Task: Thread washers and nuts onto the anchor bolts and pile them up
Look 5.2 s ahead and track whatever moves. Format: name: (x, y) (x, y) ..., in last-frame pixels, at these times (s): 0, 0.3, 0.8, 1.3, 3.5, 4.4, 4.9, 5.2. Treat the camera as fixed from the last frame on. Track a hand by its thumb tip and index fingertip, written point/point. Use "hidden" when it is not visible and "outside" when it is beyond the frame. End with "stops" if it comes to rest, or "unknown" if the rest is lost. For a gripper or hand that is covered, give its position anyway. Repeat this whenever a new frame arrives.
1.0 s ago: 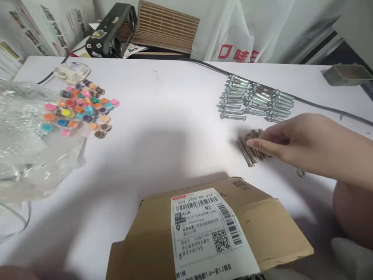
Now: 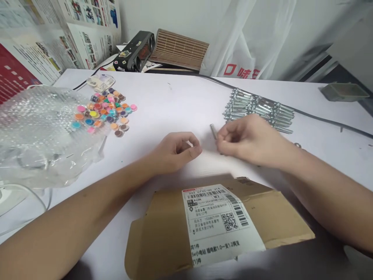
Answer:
brass anchor bolt: (190, 144) (184, 133) (188, 135) (187, 112) (189, 116) (184, 117) stops
brass anchor sleeve: (214, 132) (189, 132) hidden hidden hidden hidden hidden hidden
left hand: (202, 153)/(194, 155) (193, 135)/(192, 133) (193, 139)/(191, 140) (191, 117)/(190, 121) (192, 123)/(190, 126) stops
right hand: (219, 147)/(224, 153) (196, 139)/(194, 144) (266, 140)/(270, 142) unknown

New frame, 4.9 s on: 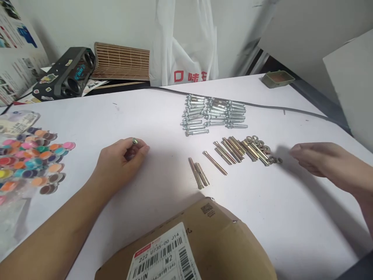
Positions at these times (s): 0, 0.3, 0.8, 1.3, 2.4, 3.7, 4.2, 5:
brass anchor bolt: (135, 143) (135, 143) (136, 144) (138, 145) (140, 147) (138, 150) stops
flat metal washer: hidden hidden (270, 157) (139, 134) (181, 155) (116, 151) (135, 146) (136, 146)
left hand: (146, 149)/(144, 150) (145, 149)/(145, 150) (145, 150)/(145, 151) (145, 151)/(146, 153) (143, 152)/(144, 156) (146, 154)/(146, 154) (146, 153)/(146, 155) (144, 154)/(142, 158)
right hand: (288, 152)/(303, 162) (273, 167)/(275, 163) (273, 156)/(275, 158) (135, 134)/(151, 141) (190, 135)/(192, 142) (122, 147)/(136, 148) (146, 132)/(143, 133) (114, 148)/(110, 159)

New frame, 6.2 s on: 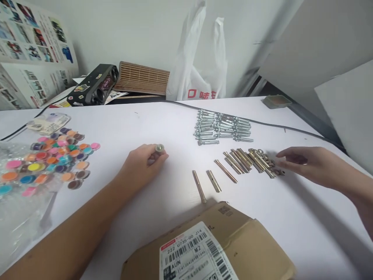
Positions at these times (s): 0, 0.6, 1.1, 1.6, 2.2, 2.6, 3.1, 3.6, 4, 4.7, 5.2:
brass anchor bolt: (157, 151) (157, 151) (159, 153) (161, 153) (161, 151) (163, 151) (162, 150) (162, 152) (164, 151) (169, 151) (228, 133)
brass hex nut: hidden hidden hidden (160, 146) (156, 149) (159, 150) (162, 148) (158, 151) (161, 150) (172, 148) hidden
left hand: (165, 156)/(164, 157) (166, 156)/(164, 157) (165, 156)/(164, 159) (165, 156)/(161, 161) (163, 156)/(161, 160) (164, 156)/(161, 162) (164, 156)/(162, 161) (161, 158)/(159, 163) (162, 158)/(160, 163) (167, 157)/(168, 158) (166, 155)/(167, 150)
right hand: (276, 161)/(278, 163) (273, 168)/(270, 164) (275, 159)/(274, 157) (161, 152)/(157, 145) (161, 154)/(155, 145) (160, 156)/(158, 146) (165, 153)/(155, 142) (161, 156)/(151, 150) (160, 156)/(154, 150) (166, 153)/(171, 153) (229, 138)/(230, 138)

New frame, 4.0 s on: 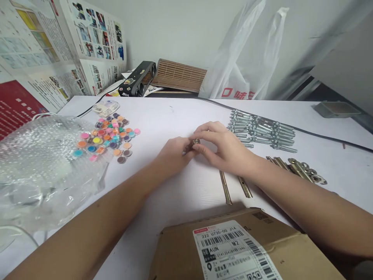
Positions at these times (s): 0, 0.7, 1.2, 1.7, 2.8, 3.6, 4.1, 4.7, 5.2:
brass anchor bolt: (193, 145) (198, 146) (264, 137) (266, 148) hidden hidden (264, 147) stops
brass anchor bolt: (226, 187) (226, 187) (226, 187) (226, 187) (200, 150) (199, 156) (198, 154) (196, 153) (195, 150)
brass anchor sleeve: (245, 187) (245, 187) (245, 187) (245, 187) (245, 187) (216, 141) (202, 151) hidden hidden
brass hex nut: (196, 142) (205, 143) hidden hidden hidden hidden hidden hidden hidden
left hand: (193, 151)/(191, 155) (198, 150)/(198, 152) (198, 148)/(198, 143) (196, 147)/(196, 146) (201, 156)/(201, 158) (200, 159)/(198, 162) (200, 158)/(197, 161) (204, 159)/(201, 156) (204, 155)/(202, 153)
right hand: (196, 147)/(189, 142) (201, 146)/(204, 147) (267, 142)/(268, 143) (260, 144)/(269, 146) (233, 166)/(251, 173) (220, 144)/(218, 139) (287, 113)/(277, 107) (321, 173)/(322, 173) (299, 161)/(297, 162)

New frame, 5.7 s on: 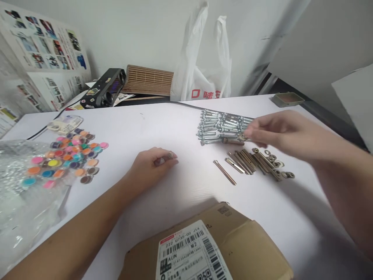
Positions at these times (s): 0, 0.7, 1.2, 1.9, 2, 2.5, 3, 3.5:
flat metal washer: (242, 137) (171, 156) stops
small spring washer: hidden hidden (266, 151) (243, 140) (213, 150) (167, 154) hidden hidden
left hand: (175, 161)/(175, 159) (175, 161)/(174, 161) (175, 161)/(173, 161) (175, 162)/(174, 163) (176, 162)/(174, 163) (174, 163)/(170, 166) (175, 162)/(172, 163) (175, 162)/(173, 163)
right hand: (242, 137)/(249, 143) (208, 138)/(219, 146) (265, 151)/(270, 155) (245, 141)/(250, 145) (213, 149)/(217, 154) (171, 153)/(173, 161) (246, 144)/(250, 147) (247, 146)/(262, 154)

